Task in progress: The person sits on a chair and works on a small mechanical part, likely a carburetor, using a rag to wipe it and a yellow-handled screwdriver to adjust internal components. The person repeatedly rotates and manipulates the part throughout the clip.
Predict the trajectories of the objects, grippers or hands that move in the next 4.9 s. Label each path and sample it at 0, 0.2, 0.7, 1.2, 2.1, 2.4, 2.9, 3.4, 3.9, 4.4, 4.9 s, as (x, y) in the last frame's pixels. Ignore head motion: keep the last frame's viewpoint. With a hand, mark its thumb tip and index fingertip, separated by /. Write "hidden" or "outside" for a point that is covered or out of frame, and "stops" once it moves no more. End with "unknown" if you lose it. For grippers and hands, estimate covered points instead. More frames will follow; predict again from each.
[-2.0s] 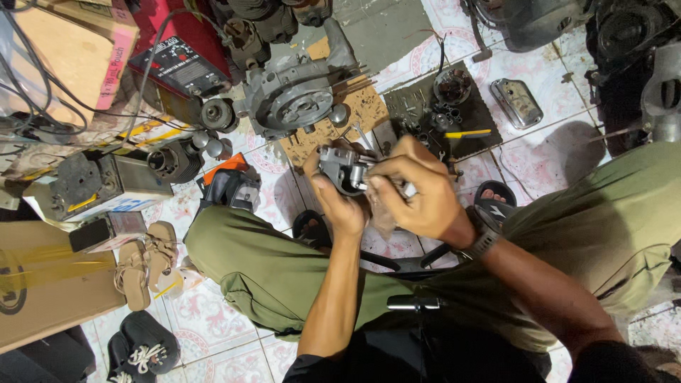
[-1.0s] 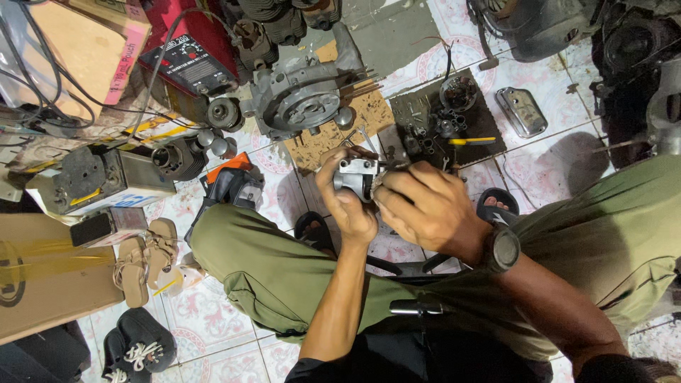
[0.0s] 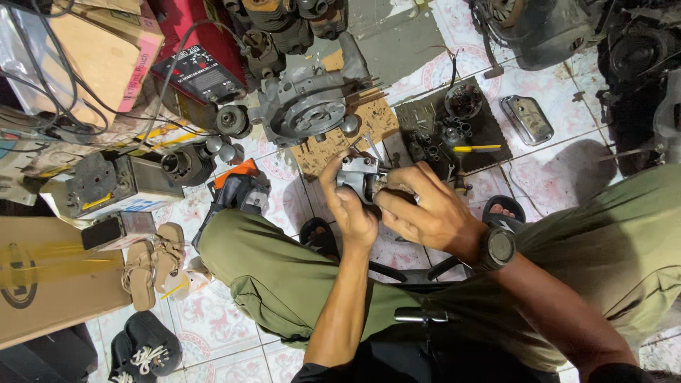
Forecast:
grey metal mechanical part with spring: (360, 179) (354, 181) (361, 187) (364, 183) (386, 173) (387, 170) (386, 167) (386, 168) (383, 169) (384, 169) (392, 164)
dirty brownish rag: (389, 189) (387, 193) (400, 216) (432, 208) (434, 201) (437, 202) (426, 206) (426, 204) (429, 193) (425, 195) (422, 209)
left hand: (337, 200)/(343, 163) (328, 203)/(340, 164) (331, 204)/(348, 164) (320, 190)/(351, 164) (427, 232)/(367, 153) (408, 216)/(361, 147) (395, 211)/(364, 143) (388, 209)/(359, 146) (365, 204)/(365, 143) (382, 214)/(369, 139) (387, 188)/(354, 132)
right hand: (385, 208)/(378, 204) (382, 211)/(374, 211) (403, 204)/(389, 195) (449, 194)/(443, 179) (427, 190)/(414, 170) (421, 194)/(413, 169) (421, 189)/(410, 164) (421, 187)/(409, 164) (408, 206)/(407, 162) (404, 199)/(406, 162) (415, 181)/(412, 155)

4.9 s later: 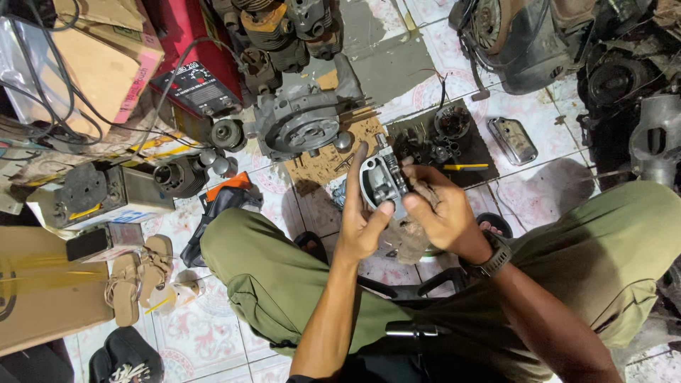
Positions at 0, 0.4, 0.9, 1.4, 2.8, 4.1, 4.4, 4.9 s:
grey metal mechanical part with spring: (383, 181) (384, 181) (390, 179) (397, 172) (400, 179) (384, 184) (383, 184) (387, 178)
dirty brownish rag: (412, 226) (413, 224) (430, 198) (433, 193) (436, 196) (422, 207) stops
left hand: (378, 204)/(348, 150) (393, 210)/(360, 151) (375, 213)/(365, 156) (369, 198)/(380, 148) (377, 213)/(370, 154) (354, 198)/(372, 163) (352, 197)/(368, 170) (353, 189)/(372, 167)
right hand: (405, 198)/(403, 173) (406, 200)/(407, 174) (405, 203)/(416, 170) (400, 201)/(424, 164) (400, 214)/(421, 166) (381, 221)/(403, 174) (381, 219)/(401, 173) (386, 210)/(413, 170)

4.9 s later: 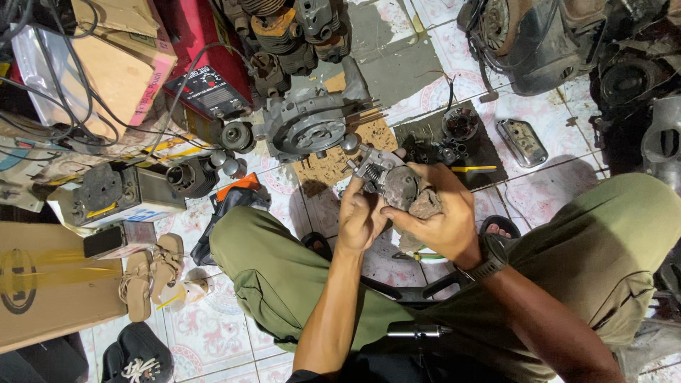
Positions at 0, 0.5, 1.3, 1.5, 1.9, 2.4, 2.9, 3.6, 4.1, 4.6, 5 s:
grey metal mechanical part with spring: (388, 179) (389, 176) (383, 187) (371, 200) (364, 203) (367, 205) (379, 195) (386, 186) (388, 183) (391, 171) (389, 169)
dirty brownish rag: (424, 205) (426, 203) (419, 210) (404, 220) (394, 223) (395, 224) (412, 216) (419, 211) (421, 207) (416, 220) (414, 220)
left hand: (356, 190)/(375, 169) (367, 205)/(367, 177) (327, 182)/(386, 156) (307, 174)/(375, 160) (311, 176)/(355, 162) (320, 180)/(329, 170) (350, 190)/(367, 147) (354, 192)/(391, 162) (355, 192)/(370, 147) (379, 193)/(363, 160) (380, 187)/(364, 155)
right hand: (387, 211)/(414, 171) (389, 207)/(416, 166) (380, 218)/(404, 175) (369, 231)/(388, 188) (361, 233)/(373, 191) (361, 235)/(379, 196) (376, 230)/(400, 188) (381, 221)/(407, 179) (380, 215)/(414, 175) (398, 196)/(418, 168) (398, 191)/(414, 167)

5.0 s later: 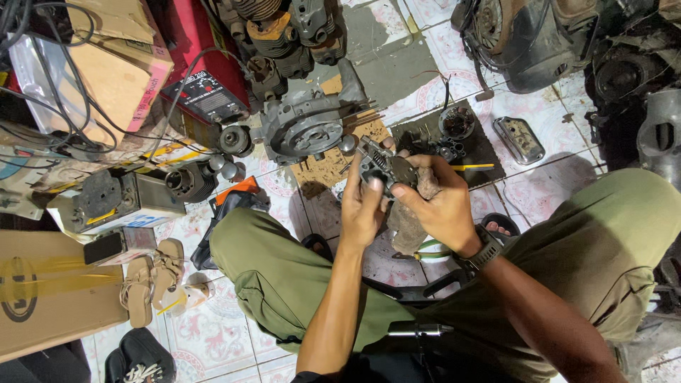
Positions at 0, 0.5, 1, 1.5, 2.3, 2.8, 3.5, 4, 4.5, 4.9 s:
grey metal mechanical part with spring: (385, 168) (385, 167) (386, 169) (387, 170) (385, 185) (383, 188) (386, 180) (385, 185) stops
dirty brownish rag: (411, 218) (410, 218) (411, 219) (413, 219) (418, 203) (417, 205) (423, 200) (419, 204) stops
left hand: (377, 187)/(360, 155) (387, 193)/(361, 151) (367, 178)/(360, 148) (366, 185)/(360, 156) (355, 181)/(378, 156) (359, 180)/(383, 158) (366, 189)/(377, 164) (361, 186)/(380, 166) (357, 190)/(368, 176) (363, 191)/(370, 172)
right hand: (394, 190)/(410, 165) (399, 187)/(411, 167) (397, 186)/(409, 165) (398, 188)/(410, 166) (381, 215)/(403, 174) (381, 213)/(401, 177) (386, 215)/(403, 170) (381, 217)/(402, 175) stops

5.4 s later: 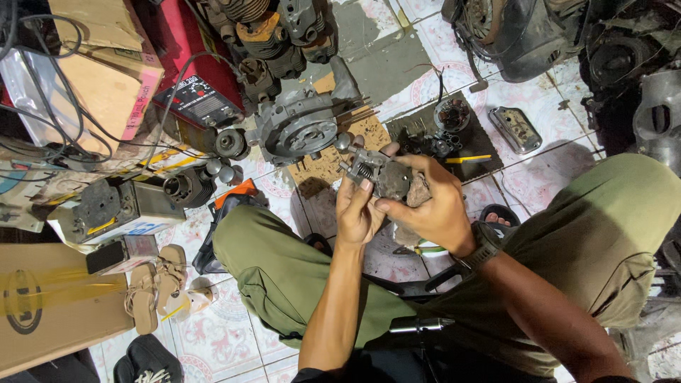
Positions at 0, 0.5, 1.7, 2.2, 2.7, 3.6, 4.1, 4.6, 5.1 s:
dirty brownish rag: (416, 194) (416, 186) (406, 202) (410, 193) (405, 206) (407, 205) (410, 200) (409, 198) (408, 190)
left hand: (372, 190)/(368, 151) (353, 183)/(363, 166) (355, 169)/(377, 157) (341, 183)/(351, 164) (362, 186)/(372, 174) (358, 186)/(381, 172) (351, 169)/(381, 167) (345, 164)/(374, 162) (336, 164)/(376, 148)
right hand: (378, 207)/(403, 162) (378, 204)/(402, 163) (376, 219)/(395, 181) (374, 215)/(401, 171) (373, 213)/(399, 185) (368, 216)/(397, 180) (375, 215)/(399, 176) (375, 217)/(391, 175) (373, 211)/(391, 164)

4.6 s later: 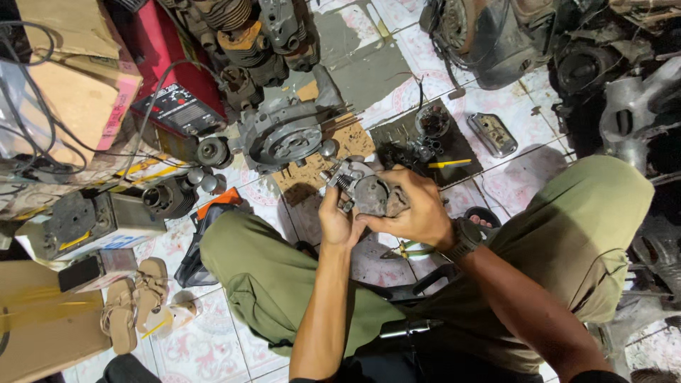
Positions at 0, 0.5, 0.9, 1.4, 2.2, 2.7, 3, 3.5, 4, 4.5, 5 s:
grey metal mechanical part with spring: (360, 187) (360, 182) (363, 168) (361, 176) (355, 181) (352, 183) (356, 183) (354, 183) (347, 181) stops
dirty brownish rag: (396, 202) (395, 194) (391, 211) (397, 190) (392, 193) (387, 196) (390, 195) (396, 205) (357, 193) (353, 199) (354, 202)
left hand: (331, 170)/(360, 168) (322, 170)/(362, 154) (337, 173)/(345, 146) (337, 174)/(350, 146) (339, 179)/(344, 160) (296, 171)/(342, 188) (312, 184)/(352, 173) (322, 175)/(349, 158) (324, 178)/(348, 162) (321, 179)/(345, 173) (319, 178)/(349, 175)
right hand: (362, 221)/(377, 180) (360, 216)/(376, 169) (365, 193)/(380, 158) (360, 209)/(375, 164) (358, 216)/(368, 170) (354, 217)/(359, 168) (358, 217)/(361, 170) (397, 171)/(403, 158) (361, 203)/(356, 194) (363, 212)/(351, 208) (369, 202)/(359, 197)

